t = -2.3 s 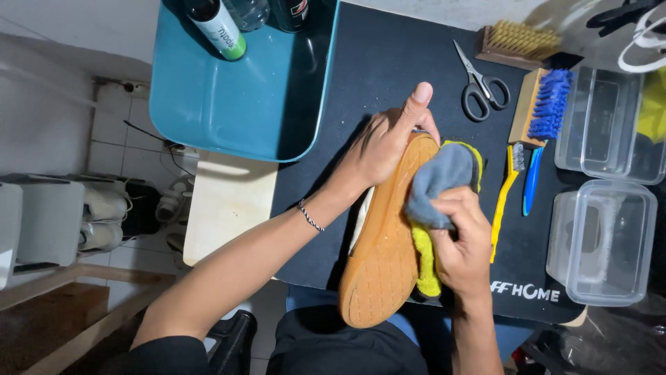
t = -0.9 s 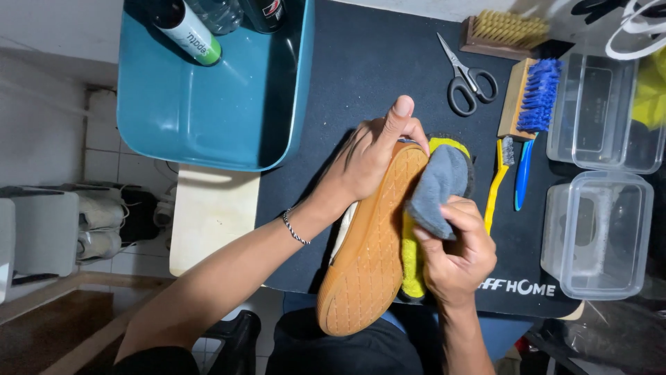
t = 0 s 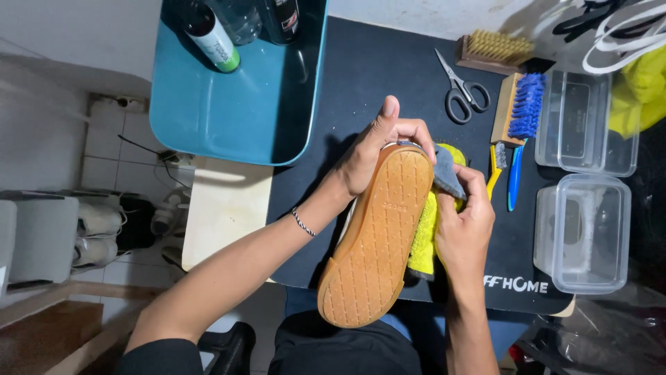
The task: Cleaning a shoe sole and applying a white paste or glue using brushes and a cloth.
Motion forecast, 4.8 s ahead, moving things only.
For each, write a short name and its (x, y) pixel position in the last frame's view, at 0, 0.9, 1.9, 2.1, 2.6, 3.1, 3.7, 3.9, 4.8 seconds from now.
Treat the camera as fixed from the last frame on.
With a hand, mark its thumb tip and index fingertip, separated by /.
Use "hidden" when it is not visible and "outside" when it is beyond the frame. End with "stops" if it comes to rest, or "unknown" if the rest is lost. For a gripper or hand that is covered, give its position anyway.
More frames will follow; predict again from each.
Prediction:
sneaker with tan rubber sole: (377, 235) (399, 215) (436, 195) (428, 197) (434, 202) (430, 205) (430, 209) (435, 209) (439, 206)
grey and yellow microfiber cloth: (437, 198) (419, 79) stops
small yellow-handled brush: (493, 179) (493, 179) (493, 179) (493, 179) (493, 179) (476, 201) (500, 207) (569, 233) (646, 264)
left hand: (391, 100)/(435, 159) (366, 82)/(415, 127) (448, 95)/(469, 88) (416, 90)/(464, 103) (418, 86)/(467, 110) (416, 88)/(463, 108) (420, 91)/(466, 112) (419, 90)/(466, 117) (458, 116)/(465, 108)
right hand: (445, 190)/(448, 168) (472, 190)/(472, 172) (387, 292)/(462, 226) (389, 289)/(464, 228) (502, 222)/(514, 205) (472, 216)/(479, 221) (495, 212)/(494, 216) (568, 247)/(566, 235) (638, 272)/(660, 256)

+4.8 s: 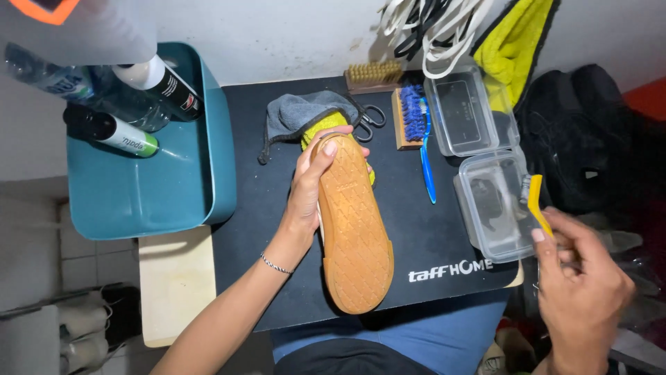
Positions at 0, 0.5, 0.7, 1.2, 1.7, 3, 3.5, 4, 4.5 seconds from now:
sneaker with tan rubber sole: (352, 222) (356, 222) (356, 221) (365, 220) (357, 219) (330, 238) stops
small yellow-handled brush: (544, 222) (511, 242) (435, 247) (394, 262) (408, 261) (359, 282) (339, 285) (361, 251) (336, 265)
left hand: (336, 144)/(350, 133) (337, 138)/(355, 133) (351, 132)/(363, 135) (345, 141)/(354, 139) (347, 140)/(357, 141) (375, 165)/(383, 176) stops
right hand: (541, 230)/(554, 211) (515, 251)/(517, 228) (449, 275)/(439, 248) (399, 287)/(384, 272) (418, 267)/(411, 261) (363, 289)/(369, 287) (346, 292)/(355, 297) (364, 252)/(375, 257) (343, 268)/(355, 269)

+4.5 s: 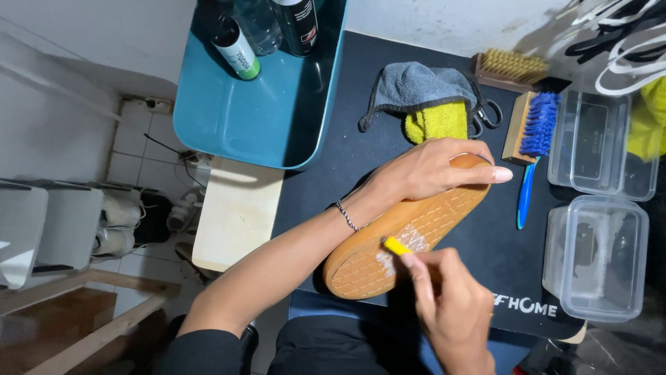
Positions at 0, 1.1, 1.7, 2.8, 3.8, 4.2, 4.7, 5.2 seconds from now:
sneaker with tan rubber sole: (406, 226) (407, 227) (409, 228) (413, 239) (406, 234) stops
small yellow-handled brush: (407, 254) (394, 267) (389, 264) (417, 241) (408, 278) (409, 288) (415, 285) (411, 290)
left hand: (506, 173)/(488, 180) (508, 176)/(488, 180) (509, 175)/(488, 184) (519, 171)/(478, 184) (506, 176)/(479, 193) stops
right hand: (409, 260)/(419, 265) (394, 275)/(407, 284) (390, 271)/(399, 282) (421, 249)/(432, 262) (413, 284)/(417, 289) (415, 297)/(419, 303) (418, 293)/(424, 300) (415, 296)/(416, 301)

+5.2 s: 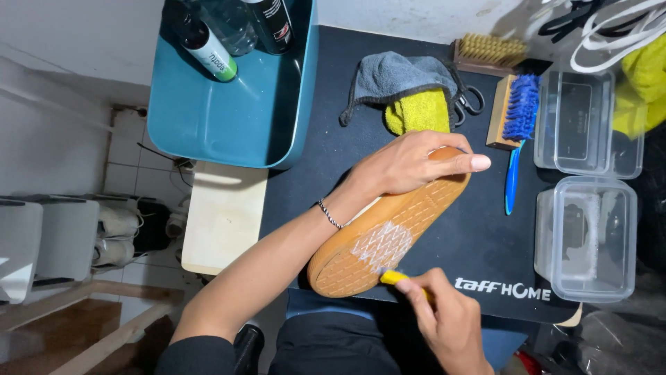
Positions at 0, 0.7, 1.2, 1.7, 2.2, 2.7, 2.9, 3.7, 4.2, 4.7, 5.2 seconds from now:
small yellow-handled brush: (404, 281) (407, 265) (392, 266) (417, 246) (397, 261) (412, 231) (413, 232) (401, 274) (424, 255) (399, 250) (380, 267)
left hand: (483, 162)/(467, 177) (483, 162)/(465, 178) (481, 156)/(460, 178) (481, 156)/(459, 181) (482, 149)/(441, 170) (481, 142)/(433, 156) (483, 143)/(434, 159) (479, 141)/(434, 157) (478, 140)/(432, 156) (480, 139)/(433, 154) (483, 142)/(434, 157)
right hand: (408, 287)/(409, 292) (413, 272)/(421, 281) (396, 274)/(404, 282) (420, 249)/(430, 264) (399, 267)/(414, 279) (414, 237)/(429, 250) (417, 237)/(428, 247) (403, 279)/(416, 288) (425, 258)/(437, 272) (402, 251)/(413, 266) (371, 270)/(401, 292)

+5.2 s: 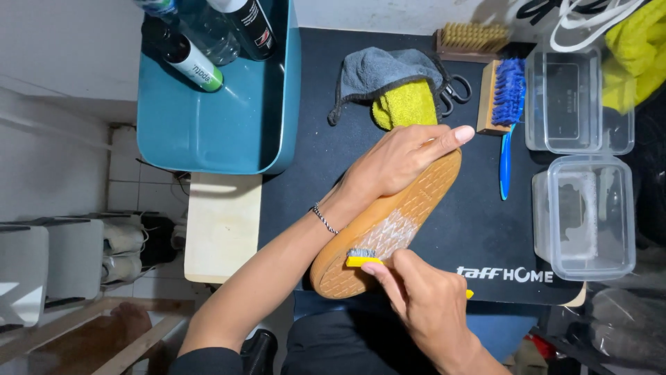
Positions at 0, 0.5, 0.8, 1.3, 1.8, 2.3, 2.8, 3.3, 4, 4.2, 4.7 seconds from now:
small yellow-handled brush: (379, 262) (402, 234) (472, 219) (459, 221) (455, 215) (440, 208) (416, 219) (461, 201) (426, 231) (388, 271) (435, 249)
left hand: (467, 131)/(422, 150) (470, 133)/(424, 151) (469, 133)/(421, 151) (478, 153)/(426, 158) (477, 154)/(434, 165) (476, 156)/(438, 171) (480, 156)/(437, 169) (481, 157)/(438, 168) (478, 153)/(445, 169) (477, 150)/(451, 170) (471, 146)/(451, 168)
right hand: (369, 266)/(401, 286) (400, 235)/(420, 248) (414, 227)/(395, 228) (409, 231)/(384, 239) (417, 224)/(398, 235) (399, 228)/(393, 239) (396, 250)/(376, 253) (415, 210)/(414, 218) (431, 230)/(431, 234) (389, 277)/(390, 272) (436, 252)/(436, 253)

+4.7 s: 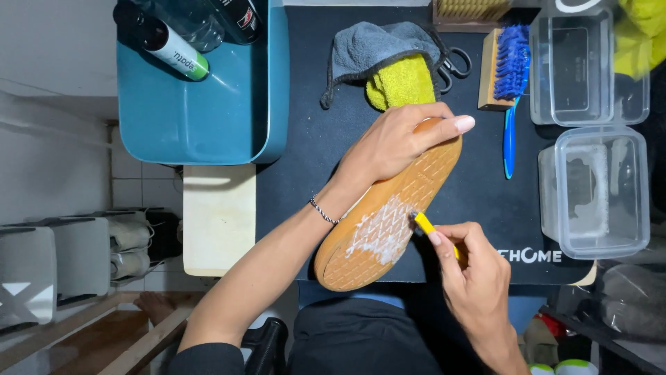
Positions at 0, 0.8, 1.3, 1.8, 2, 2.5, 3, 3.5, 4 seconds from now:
sneaker with tan rubber sole: (389, 205) (386, 206) (384, 208) (372, 230) (383, 230) (387, 207) (381, 209) stops
small yellow-handled brush: (435, 233) (431, 229) (443, 224) (275, 90) (314, 93) (436, 227) (399, 257) (435, 221) (394, 256)
left hand: (468, 122)/(448, 147) (468, 122)/(442, 147) (465, 124)/(437, 149) (412, 123)/(391, 133) (396, 135)/(388, 137) (456, 108)/(461, 143) (462, 120)/(457, 149) (466, 126)/(453, 154) (468, 127)/(450, 154)
right hand: (436, 236)/(437, 237) (406, 231)/(400, 221) (437, 226)/(425, 236) (258, 107)/(297, 124) (289, 117)/(305, 123) (441, 236)/(443, 230) (400, 268)/(403, 262) (438, 229)/(442, 227) (395, 264)/(397, 260)

